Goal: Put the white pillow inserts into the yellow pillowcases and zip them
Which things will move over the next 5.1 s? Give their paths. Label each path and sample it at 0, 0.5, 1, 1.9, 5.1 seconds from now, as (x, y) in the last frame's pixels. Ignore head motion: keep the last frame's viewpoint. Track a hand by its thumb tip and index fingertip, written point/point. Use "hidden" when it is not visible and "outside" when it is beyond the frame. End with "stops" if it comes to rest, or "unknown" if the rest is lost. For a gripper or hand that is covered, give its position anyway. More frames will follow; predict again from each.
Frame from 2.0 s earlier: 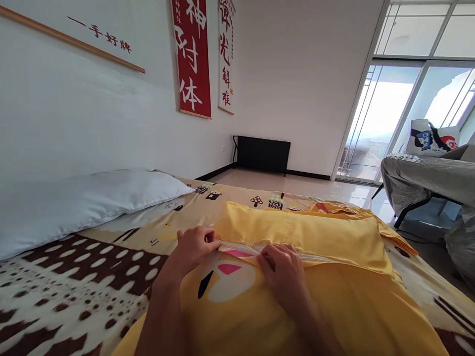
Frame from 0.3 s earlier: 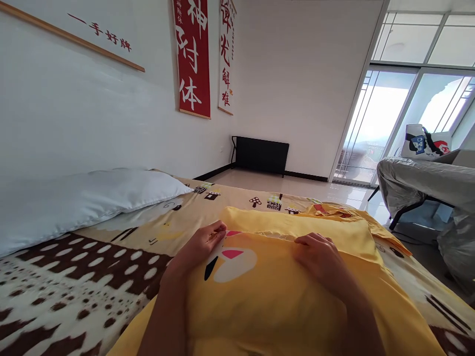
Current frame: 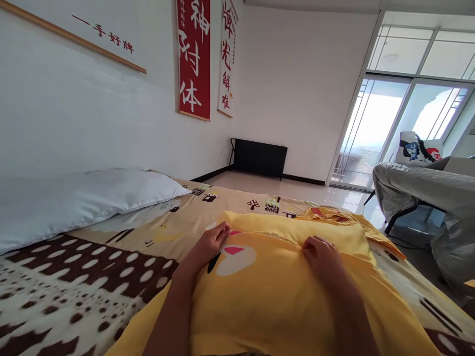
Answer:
pillow in yellow pillowcase with carrot print: (275, 282) (278, 288) (288, 284) (285, 321) (297, 308)
left hand: (231, 230)/(228, 237) (231, 240)/(231, 250) (224, 233)/(217, 239) (214, 247)/(208, 252) (241, 238)/(245, 232)
right hand: (306, 251)/(303, 253) (316, 256)/(316, 261) (368, 253)/(366, 258) (367, 255)/(366, 260) (382, 267)/(379, 266)

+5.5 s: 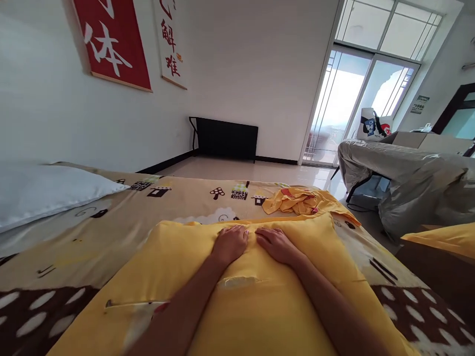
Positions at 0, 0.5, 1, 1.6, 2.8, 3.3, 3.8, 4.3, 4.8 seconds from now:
pillow in yellow pillowcase with carrot print: (249, 292) (250, 291) (252, 282) (253, 283) hidden (244, 281) (247, 280) (247, 281) (246, 284)
right hand: (259, 236)/(254, 233) (301, 230)/(296, 227) unknown

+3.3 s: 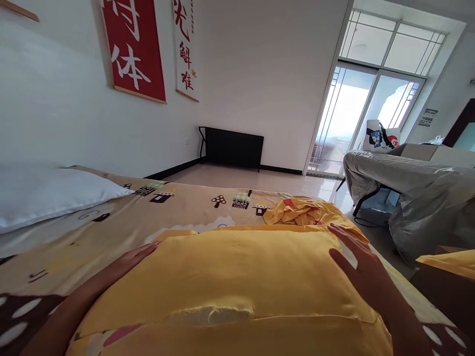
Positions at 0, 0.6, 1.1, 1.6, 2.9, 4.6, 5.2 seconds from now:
pillow in yellow pillowcase with carrot print: (237, 302) (238, 303) (238, 304) (238, 307) outside outside outside
left hand: (160, 241)/(164, 246) (168, 312)/(189, 289) (214, 308)/(211, 326) (216, 332)/(208, 355) (224, 302)/(211, 316) (65, 239)/(79, 243) (129, 296)/(125, 310)
right hand: (331, 251)/(328, 227) outside/(252, 319) outside/(247, 323) (275, 312)/(264, 268) (268, 300)/(271, 302) (377, 248)/(374, 254) (328, 287)/(335, 303)

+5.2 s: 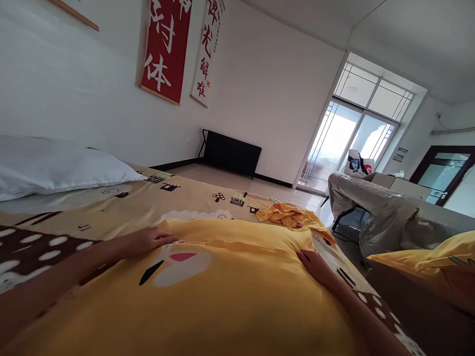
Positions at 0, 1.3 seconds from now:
left hand: (177, 235)/(169, 246) (248, 213)/(244, 210)

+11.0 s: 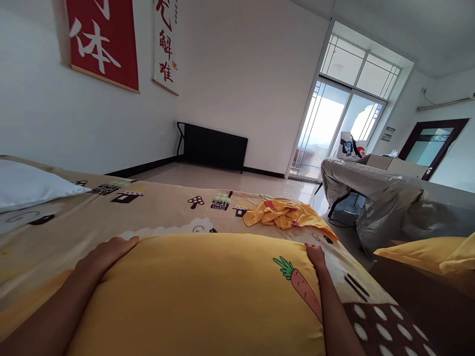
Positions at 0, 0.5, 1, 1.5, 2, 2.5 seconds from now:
pillow in yellow pillowcase with carrot print: (212, 302) (210, 299) (210, 299) (209, 304) (212, 304) (204, 309)
right hand: (307, 243)/(304, 253) (315, 240)/(312, 246) (284, 232)/(279, 227) (262, 249)/(258, 240) (290, 246)/(287, 255) (306, 247)/(308, 257)

